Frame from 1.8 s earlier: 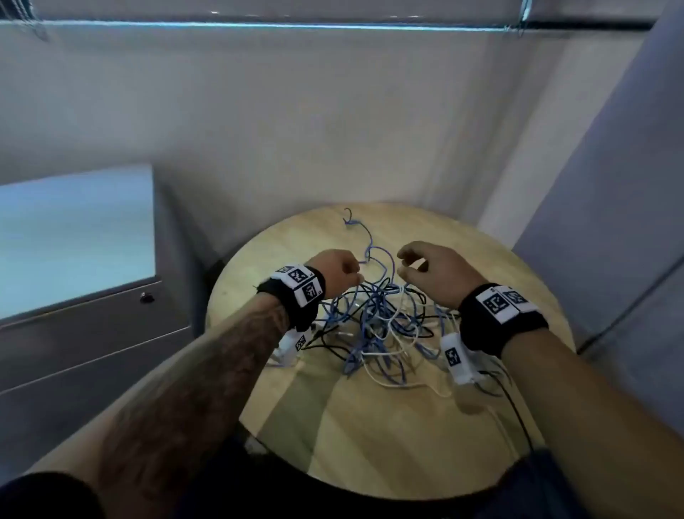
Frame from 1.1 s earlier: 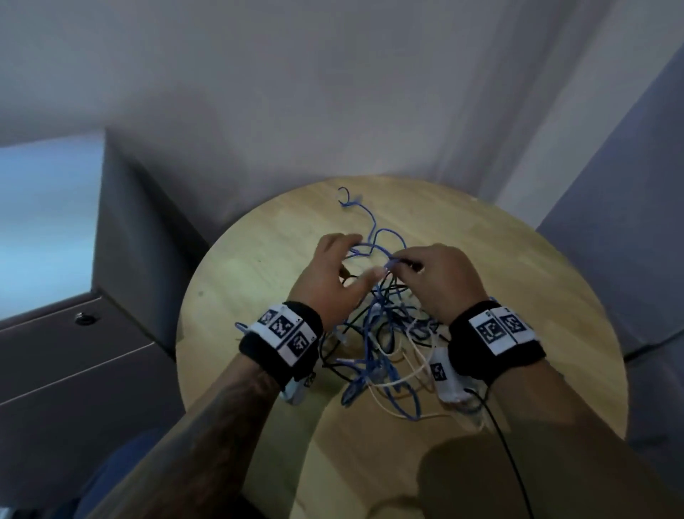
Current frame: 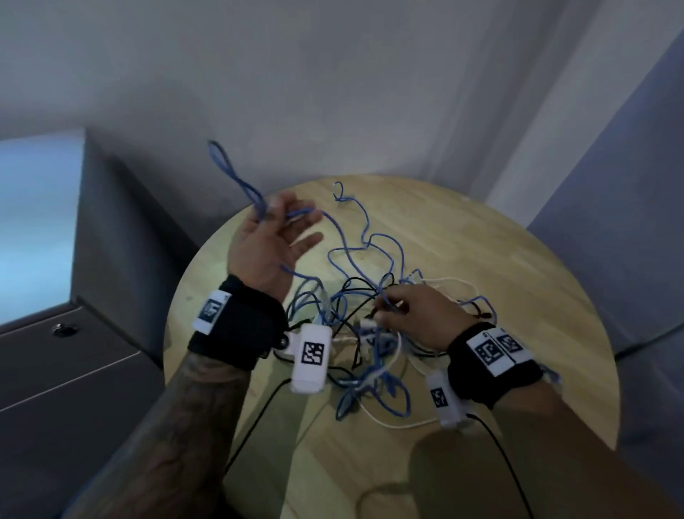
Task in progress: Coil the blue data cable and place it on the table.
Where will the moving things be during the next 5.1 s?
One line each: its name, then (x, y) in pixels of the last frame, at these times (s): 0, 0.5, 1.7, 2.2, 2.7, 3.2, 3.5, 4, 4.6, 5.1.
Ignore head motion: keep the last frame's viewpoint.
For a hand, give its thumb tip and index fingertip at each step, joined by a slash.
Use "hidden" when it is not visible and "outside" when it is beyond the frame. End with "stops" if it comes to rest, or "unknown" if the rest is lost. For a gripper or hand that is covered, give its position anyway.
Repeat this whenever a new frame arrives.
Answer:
blue data cable: (286, 215) (382, 244) (315, 212) (301, 204) (351, 243) (365, 237) (382, 250) (398, 266) (410, 261) (346, 254)
left hand: (269, 202)/(284, 199) (373, 258)/(374, 256) (307, 208)/(302, 240) (294, 197)/(297, 227) (341, 231)/(348, 227) (370, 250)/(370, 261) (354, 253)/(360, 253) (372, 262)/(391, 254) (370, 270)/(390, 275) (291, 208)/(299, 198)
right hand: (373, 314)/(380, 319) (378, 255)/(376, 259) (406, 239)/(391, 244) (405, 245)/(409, 229) (396, 250)/(391, 248) (400, 258)/(376, 244) (407, 240)/(399, 235) (390, 268)/(384, 261) (405, 269)/(413, 249) (389, 284)/(395, 295)

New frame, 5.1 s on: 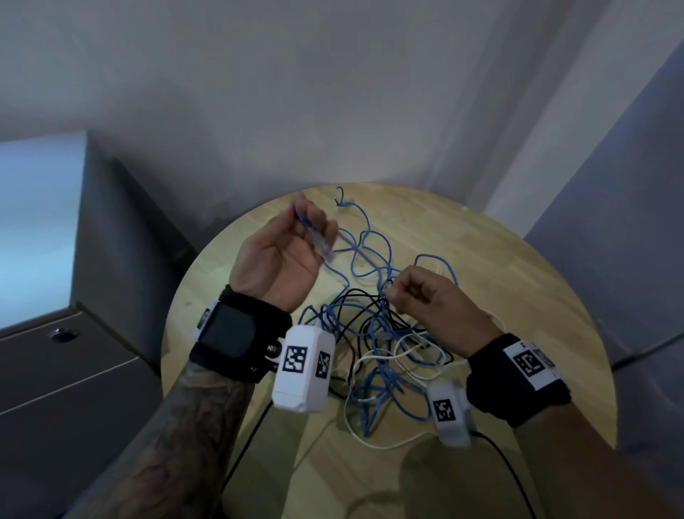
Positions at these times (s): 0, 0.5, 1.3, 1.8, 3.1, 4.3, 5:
blue data cable: (347, 262) (361, 257) (378, 256) (372, 253) (380, 264) (366, 245) (389, 261)
left hand: (293, 216)/(302, 205) (348, 241)/(362, 242) (357, 247)/(374, 242) (347, 250)/(362, 258) (354, 258)/(367, 267) (336, 237)/(361, 242) (366, 254)/(377, 278)
right hand: (390, 292)/(396, 304) (362, 286)/(373, 321) (396, 272)/(382, 281) (409, 241)/(404, 251) (403, 261)/(396, 266) (391, 268)/(383, 282) (406, 246)/(403, 259)

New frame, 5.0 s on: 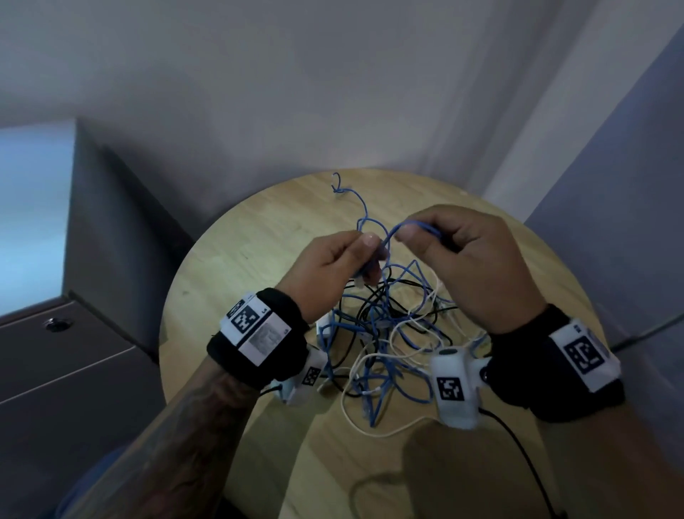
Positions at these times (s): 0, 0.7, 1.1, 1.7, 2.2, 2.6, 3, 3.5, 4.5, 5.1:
blue data cable: (383, 246) (363, 245) (353, 249) (373, 270) (382, 275) (375, 263) (370, 259) (378, 270) (369, 283) (396, 297)
left hand: (360, 240)/(371, 264) (337, 224)/(338, 252) (327, 222)/(336, 245) (348, 240)/(353, 267) (359, 247)/(363, 276) (346, 234)/(356, 257) (346, 235)/(358, 258) (352, 246)/(360, 268) (384, 286)/(360, 292) (390, 285)/(376, 300)
right hand: (400, 230)/(397, 243) (375, 266)/(367, 276) (381, 267)/(369, 274) (393, 255)/(389, 247) (395, 251)/(391, 242) (392, 256)/(387, 247) (369, 259)/(372, 233) (375, 254)/(380, 256) (388, 255)/(394, 258) (459, 208)/(447, 211)

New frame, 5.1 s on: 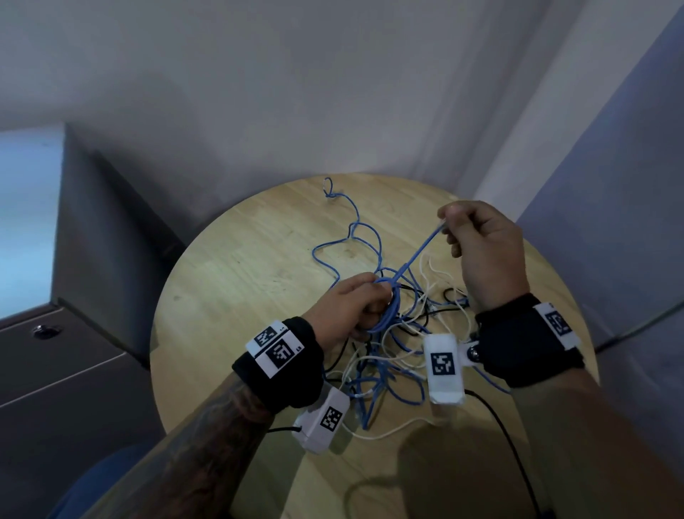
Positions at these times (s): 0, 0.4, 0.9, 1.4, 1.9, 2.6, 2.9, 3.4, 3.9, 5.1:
blue data cable: (387, 300) (363, 265) (365, 276) (359, 270) (318, 269) (269, 280) (245, 286) stops
blue data cable: (356, 220) (356, 220) (356, 220) (356, 220) (356, 220) (355, 245) (392, 240) (391, 251) (417, 215) (429, 203)
left hand: (381, 287)/(368, 303) (348, 256)/(357, 271) (354, 267)/(366, 271) (347, 260)/(355, 267) (305, 252)/(307, 246) (305, 247)/(308, 244) (361, 279)/(359, 280) (354, 258)/(355, 265) (306, 229)/(314, 242) (353, 253)/(364, 256)
right hand: (448, 212)/(437, 215) (415, 247)/(409, 236) (368, 266)/(362, 282) (361, 273)/(355, 276) (336, 301)/(336, 298) (355, 291)/(352, 296) (420, 216)/(409, 216) (401, 233)/(411, 225) (497, 204)/(487, 218) (436, 202)/(440, 210)

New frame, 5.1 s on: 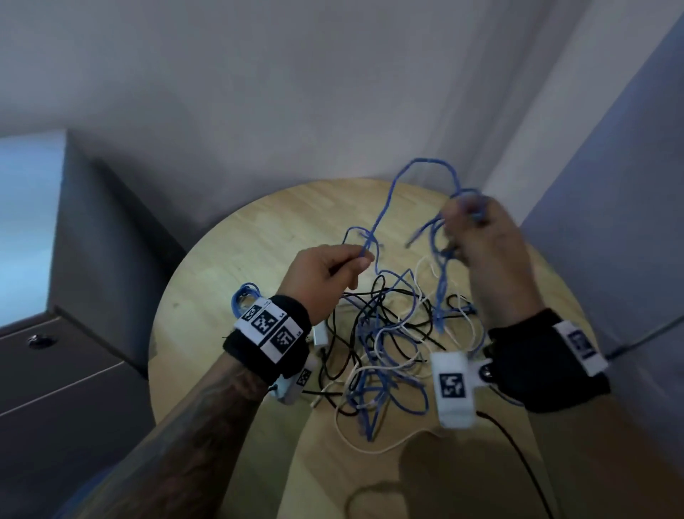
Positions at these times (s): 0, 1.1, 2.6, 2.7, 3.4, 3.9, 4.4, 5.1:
blue data cable: (433, 209) (406, 242) (345, 278) (345, 276) (327, 274) (382, 257) (319, 258) (321, 250)
left hand: (355, 260)/(366, 263) (336, 232)/(343, 233) (331, 234)/(332, 264) (328, 227)/(325, 259) (296, 229)/(311, 226) (355, 270)/(375, 283) (299, 233)/(310, 227) (299, 231)/(311, 225)
right hand: (441, 208)/(444, 216) (417, 249)/(458, 255) (358, 296)/(354, 271) (349, 299)/(350, 287) (333, 307)/(323, 314) (416, 232)/(410, 243) (339, 299)/(348, 321) (348, 304)/(366, 328)

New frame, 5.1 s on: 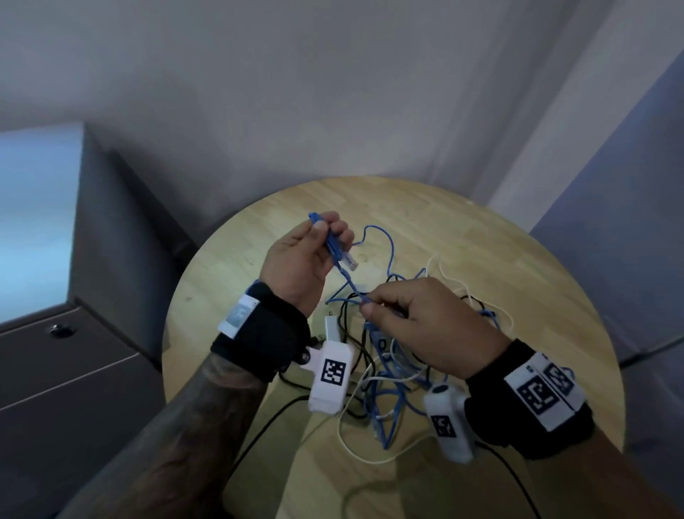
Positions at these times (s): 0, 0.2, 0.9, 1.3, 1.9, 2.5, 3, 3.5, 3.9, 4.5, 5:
blue data cable: (336, 248) (362, 252) (337, 246) (401, 274) (346, 246) (379, 275) (370, 267) (367, 274) (377, 280) (358, 259) (351, 251)
left hand: (314, 229)/(326, 223) (347, 244)/(362, 244) (311, 222)/(323, 218) (384, 267)/(379, 297) (323, 224)/(336, 222) (386, 283)/(357, 293) (348, 270)/(332, 289) (345, 242)/(330, 268) (359, 249)/(347, 280) (332, 221)/(330, 246) (347, 242)/(353, 240)
right hand: (364, 303)/(382, 328) (394, 270)/(401, 287) (370, 310)/(355, 311) (417, 271)/(413, 272) (375, 317)/(364, 323) (442, 241)/(438, 253) (472, 238)/(478, 263) (419, 274)/(425, 311) (404, 291)/(382, 278) (403, 278)/(400, 307) (369, 350)/(363, 345)

